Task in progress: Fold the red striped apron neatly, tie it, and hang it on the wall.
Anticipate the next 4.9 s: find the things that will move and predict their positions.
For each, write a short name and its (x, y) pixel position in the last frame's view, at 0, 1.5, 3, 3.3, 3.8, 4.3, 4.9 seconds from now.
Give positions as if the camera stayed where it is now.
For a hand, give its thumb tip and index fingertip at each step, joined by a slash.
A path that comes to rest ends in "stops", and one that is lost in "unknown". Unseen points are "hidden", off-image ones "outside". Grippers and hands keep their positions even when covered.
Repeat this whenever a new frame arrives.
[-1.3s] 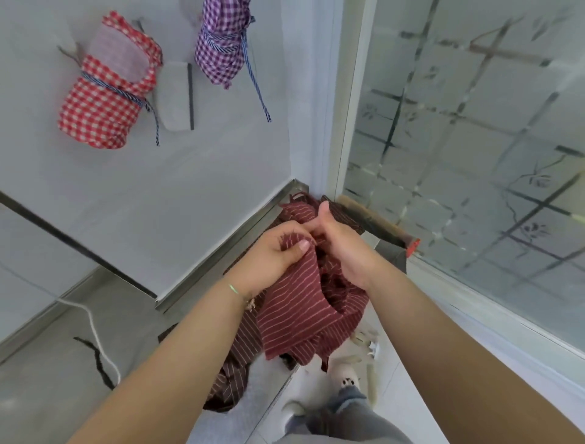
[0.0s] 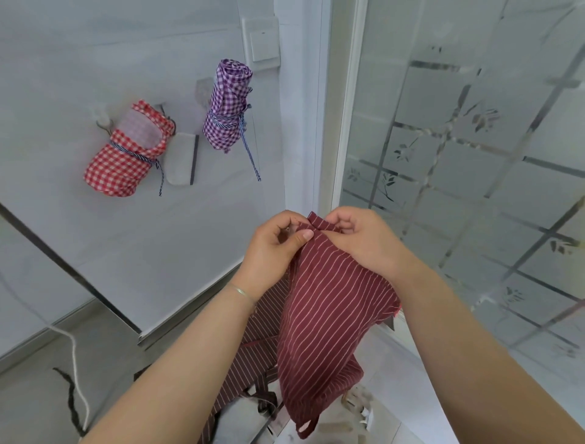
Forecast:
red striped apron: (329, 311) (296, 282) (361, 274) (371, 265) (403, 254) (344, 250) (297, 356)
left hand: (310, 230)/(315, 229) (196, 175)/(205, 182) (310, 266)/(292, 276) (313, 271)/(307, 272) (366, 248)/(359, 253) (250, 196)/(256, 216) (207, 293)/(215, 293)
right hand: (316, 231)/(315, 232) (377, 194)/(360, 210) (445, 100)/(440, 105) (453, 85)/(449, 82) (454, 33)/(461, 26) (519, 151)/(514, 153) (392, 235)/(391, 240)

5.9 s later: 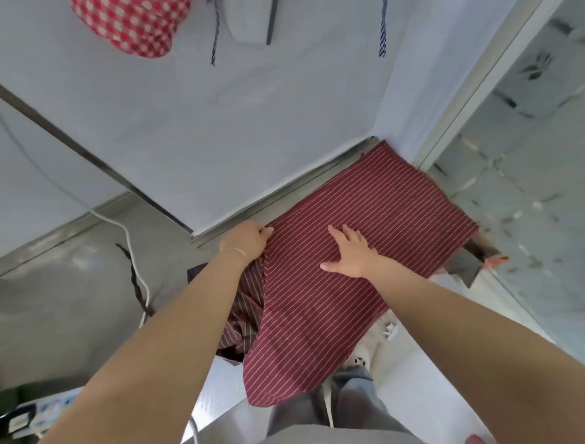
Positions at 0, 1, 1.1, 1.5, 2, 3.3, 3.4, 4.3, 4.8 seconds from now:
red striped apron: (343, 252) (341, 263) (342, 262) (341, 270) (342, 261) (334, 270) (337, 268) (327, 271) (326, 268)
left hand: (273, 226)/(266, 245) (270, 289)/(264, 289) (273, 293)/(274, 292) (279, 291)/(280, 297) (291, 283)/(294, 286) (275, 324)/(289, 321) (267, 334)/(286, 321) (164, 435)/(145, 432) (242, 368)/(217, 369)
right hand: (322, 268)/(330, 225) (366, 288)/(399, 291) (362, 310)/(374, 323) (315, 350)/(312, 349) (331, 300)/(335, 289) (324, 322)/(320, 323) (319, 336)/(319, 336) (271, 352)/(291, 309) (254, 394)/(266, 336)

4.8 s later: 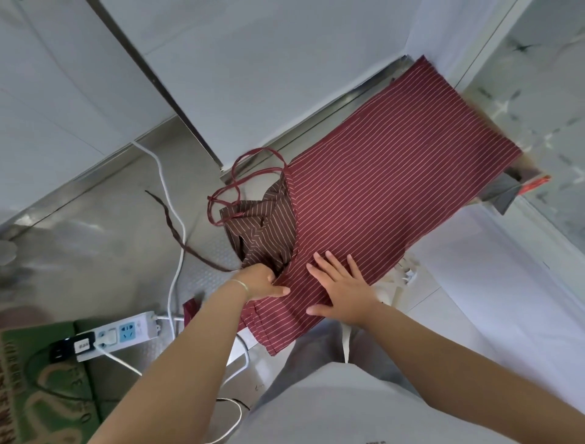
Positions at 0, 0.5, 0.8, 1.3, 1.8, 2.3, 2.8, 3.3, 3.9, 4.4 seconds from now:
red striped apron: (370, 188) (370, 193) (362, 199) (362, 190) (363, 185) (376, 186) (361, 184) (353, 184) (357, 175) (346, 180)
left hand: (289, 289)/(266, 289) (288, 280)/(275, 281) (262, 246)/(250, 239) (380, 272)/(353, 225) (370, 263)/(354, 225) (350, 222)/(341, 235) (294, 183)/(290, 186) (359, 168)/(346, 144) (389, 188)/(355, 154) (382, 176)/(359, 155)
right hand: (306, 307)/(309, 260) (328, 305)/(319, 267) (382, 279)/(365, 246) (407, 244)/(385, 221) (447, 205)/(434, 191) (447, 170)/(449, 177) (431, 130)/(430, 130) (425, 121)/(428, 123) (410, 129)/(405, 117) (456, 84)/(455, 101)

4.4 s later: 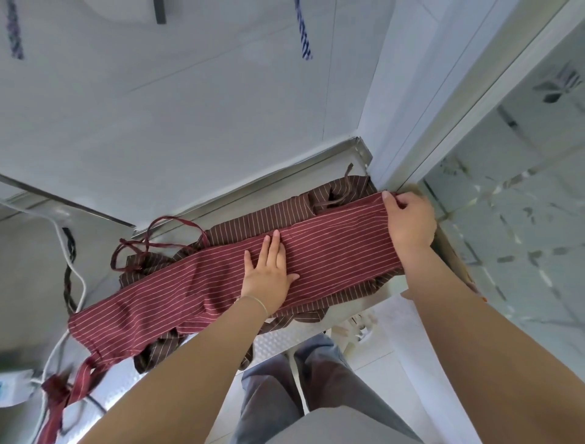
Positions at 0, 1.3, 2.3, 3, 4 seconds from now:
red striped apron: (256, 270) (260, 271) (237, 290) (240, 284) (246, 287)
left hand: (298, 270)/(282, 239) (239, 270)/(220, 242) (116, 343)/(114, 313) (207, 327)/(208, 290) (209, 270)/(193, 270)
right hand: (388, 190)/(391, 204) (303, 272)/(293, 240) (237, 332)/(249, 274) (236, 331)/(242, 278) (227, 328)/(228, 304)

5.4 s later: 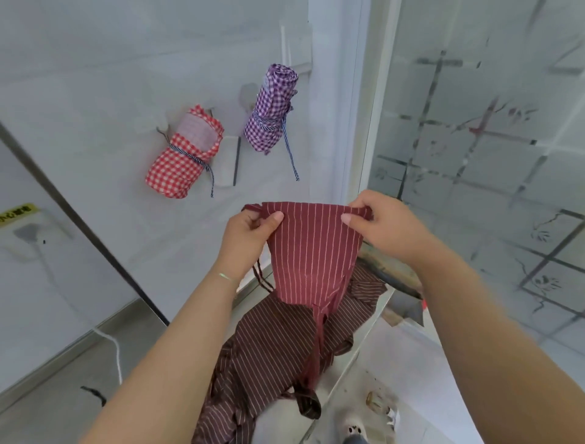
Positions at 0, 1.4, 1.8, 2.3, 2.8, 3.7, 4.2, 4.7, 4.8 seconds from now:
red striped apron: (311, 255) (310, 337) (312, 338) (316, 334) (316, 333) (314, 334) (323, 324) (341, 304) (341, 305)
left hand: (278, 214)/(277, 224) (261, 353)/(256, 345) (273, 397)/(271, 384) (307, 327)/(303, 326) (303, 327)/(301, 313) (283, 332)/(274, 329) (285, 328)/(291, 338) (343, 324)/(340, 304) (336, 330)/(337, 309)
right hand: (342, 214)/(350, 220) (333, 331)/(320, 311) (311, 372)/(296, 358) (304, 379)/(306, 348) (319, 346)/(322, 366) (319, 369)/(312, 335) (302, 400)/(309, 343) (340, 318)/(341, 313) (342, 317)/(345, 311)

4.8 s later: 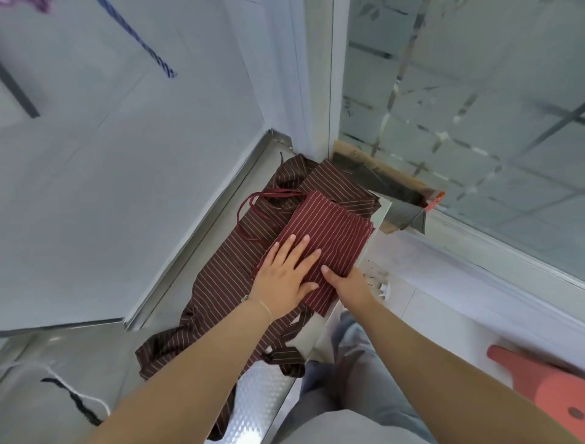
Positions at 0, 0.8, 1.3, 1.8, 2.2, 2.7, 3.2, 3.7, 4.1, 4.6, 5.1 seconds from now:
red striped apron: (320, 247) (322, 245) (317, 250) (316, 243) (316, 240) (316, 234) (317, 223) (312, 207) (285, 199) (271, 165) (225, 183)
left hand: (316, 283)/(315, 252) (293, 263)/(308, 242) (278, 295)/(298, 278) (283, 256)/(286, 253) (288, 253)/(286, 251) (294, 246)/(298, 238) (302, 225)/(282, 217) (296, 212)/(310, 221) (291, 181)/(295, 179) (267, 196)/(248, 158) (240, 200)/(225, 196)
right hand: (322, 265)/(326, 252) (309, 311)/(310, 277) (325, 300)/(327, 290) (330, 262)/(343, 276) (320, 290)/(311, 266) (323, 248)/(319, 237) (324, 267)/(321, 239) (322, 215)/(315, 206) (298, 196)/(282, 197) (242, 154)/(249, 156) (211, 143)/(201, 151)

